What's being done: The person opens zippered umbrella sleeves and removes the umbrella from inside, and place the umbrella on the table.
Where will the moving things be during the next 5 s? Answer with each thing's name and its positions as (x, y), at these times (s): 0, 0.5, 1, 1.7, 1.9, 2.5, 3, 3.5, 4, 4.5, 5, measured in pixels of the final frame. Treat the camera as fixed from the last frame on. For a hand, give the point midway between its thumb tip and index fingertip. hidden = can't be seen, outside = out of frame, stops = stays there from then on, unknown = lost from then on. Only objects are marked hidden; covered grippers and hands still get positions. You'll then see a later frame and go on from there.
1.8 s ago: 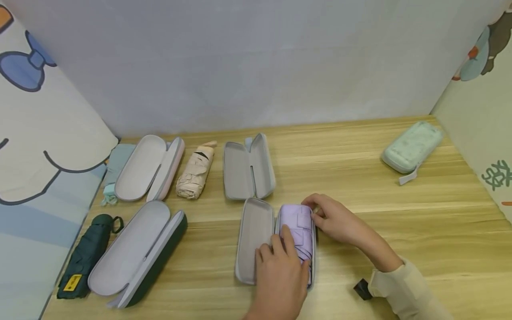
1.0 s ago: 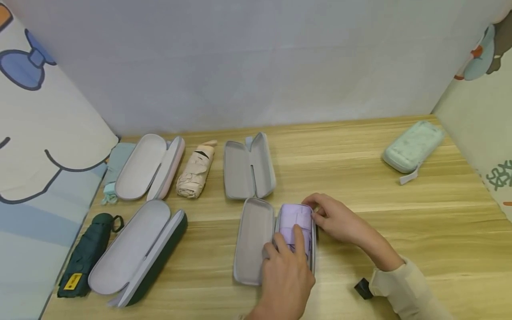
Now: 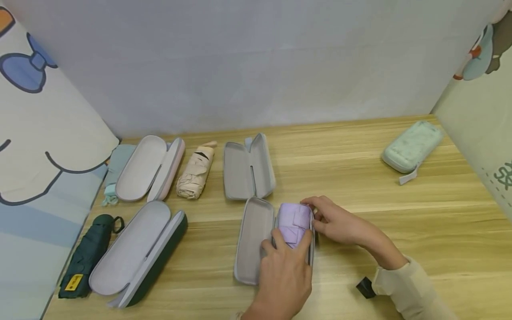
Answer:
lilac folded umbrella: (294, 238) (294, 238) (289, 237) (283, 242) (269, 239) (210, 239) (207, 246) stops
lilac zippered case with grey lining: (275, 244) (275, 244) (274, 244) (275, 245) (276, 245) (278, 243) (278, 244) (277, 243) (272, 244) (301, 238) (320, 208)
left hand: (299, 241) (302, 239) (292, 238) (281, 237) (267, 234) (215, 229) (211, 236) (211, 233) (245, 233) (272, 232) (294, 207)
right hand: (299, 210) (298, 212) (298, 211) (299, 212) (298, 211) (298, 212) (298, 211) (297, 212) (294, 212) (315, 204) (345, 179)

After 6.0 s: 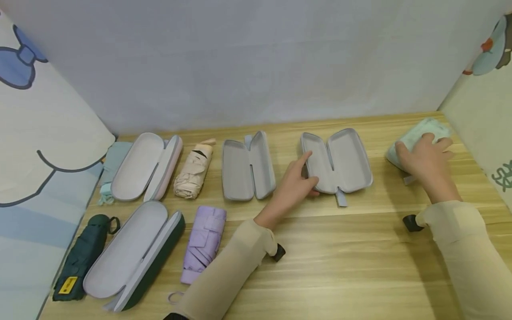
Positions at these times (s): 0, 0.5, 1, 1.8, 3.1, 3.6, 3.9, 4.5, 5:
lilac zippered case with grey lining: (335, 163) (333, 151) stops
mint green zippered case: (418, 144) (418, 143) (417, 146) (384, 158) (326, 213) (302, 232) (300, 232) (300, 232) (298, 239)
left hand: (306, 163) (306, 153) (307, 164) (306, 186) (295, 205) (279, 229) (274, 232) (272, 231) (270, 236)
right hand: (405, 139) (401, 137) (411, 142) (386, 155) (338, 206) (316, 218) (313, 217) (333, 207) (327, 208)

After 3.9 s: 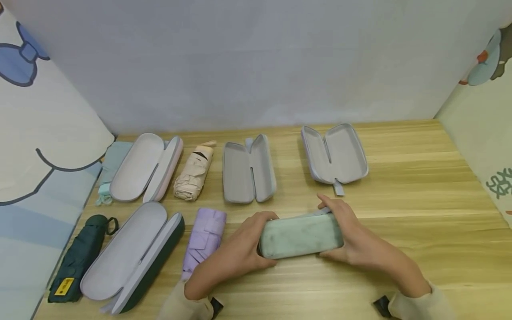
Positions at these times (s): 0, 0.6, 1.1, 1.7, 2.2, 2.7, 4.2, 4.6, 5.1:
mint green zippered case: (302, 236) (301, 235) (298, 242) (300, 246) stops
left hand: (274, 235) (272, 234) (270, 238) (293, 230) (304, 219) (306, 233) (304, 240) stops
right hand: (313, 221) (333, 211) (327, 212) (320, 215) (317, 217) (318, 217) (323, 224) stops

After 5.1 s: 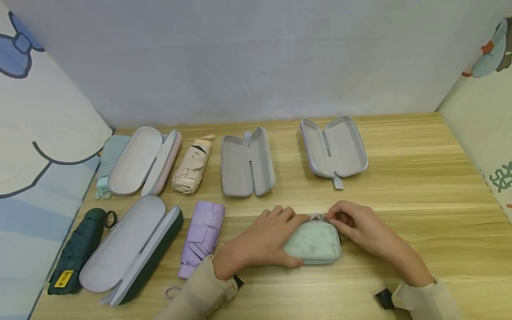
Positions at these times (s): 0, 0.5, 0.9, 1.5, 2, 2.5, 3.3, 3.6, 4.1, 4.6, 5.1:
mint green zippered case: (298, 242) (296, 240) (294, 234) (292, 229) (293, 230) (292, 230) (291, 231) (291, 232) (291, 232) (299, 229) (303, 227)
left hand: (302, 234) (299, 232) (296, 224) (293, 215) (292, 221) (275, 230) (266, 232) (267, 233) (267, 233) (274, 232) (276, 229)
right hand: (322, 218) (324, 220) (328, 220) (330, 234) (324, 243) (322, 244) (320, 248) (316, 249) (299, 253) (287, 256) (276, 255)

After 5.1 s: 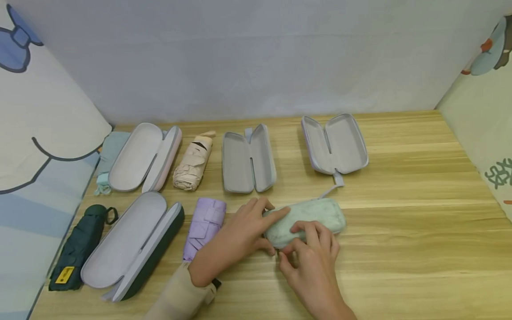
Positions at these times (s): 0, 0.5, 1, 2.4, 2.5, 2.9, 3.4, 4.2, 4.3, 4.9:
mint green zippered case: (304, 223) (303, 223) (303, 222) (304, 222) (304, 222) (304, 224) (305, 231) (305, 243) stops
left hand: (277, 225) (263, 232) (271, 250) (268, 246) (266, 245) (260, 241) (256, 232) (259, 228) (260, 227) (263, 229)
right hand: (278, 251) (275, 251) (274, 251) (283, 224) (282, 224) (285, 224) (287, 232) (287, 247) (287, 249) (296, 243)

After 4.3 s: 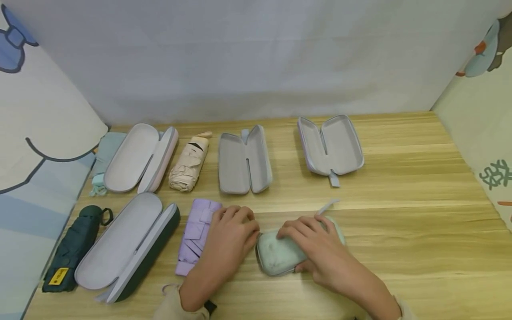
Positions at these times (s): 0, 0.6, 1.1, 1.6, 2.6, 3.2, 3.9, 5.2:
left hand: (256, 228) (259, 230) (267, 226) (274, 225) (292, 218) (293, 217) (293, 218) (267, 215)
right hand: (283, 249) (291, 244) (297, 244) (307, 241) (307, 242) (307, 242) (308, 241) (316, 218)

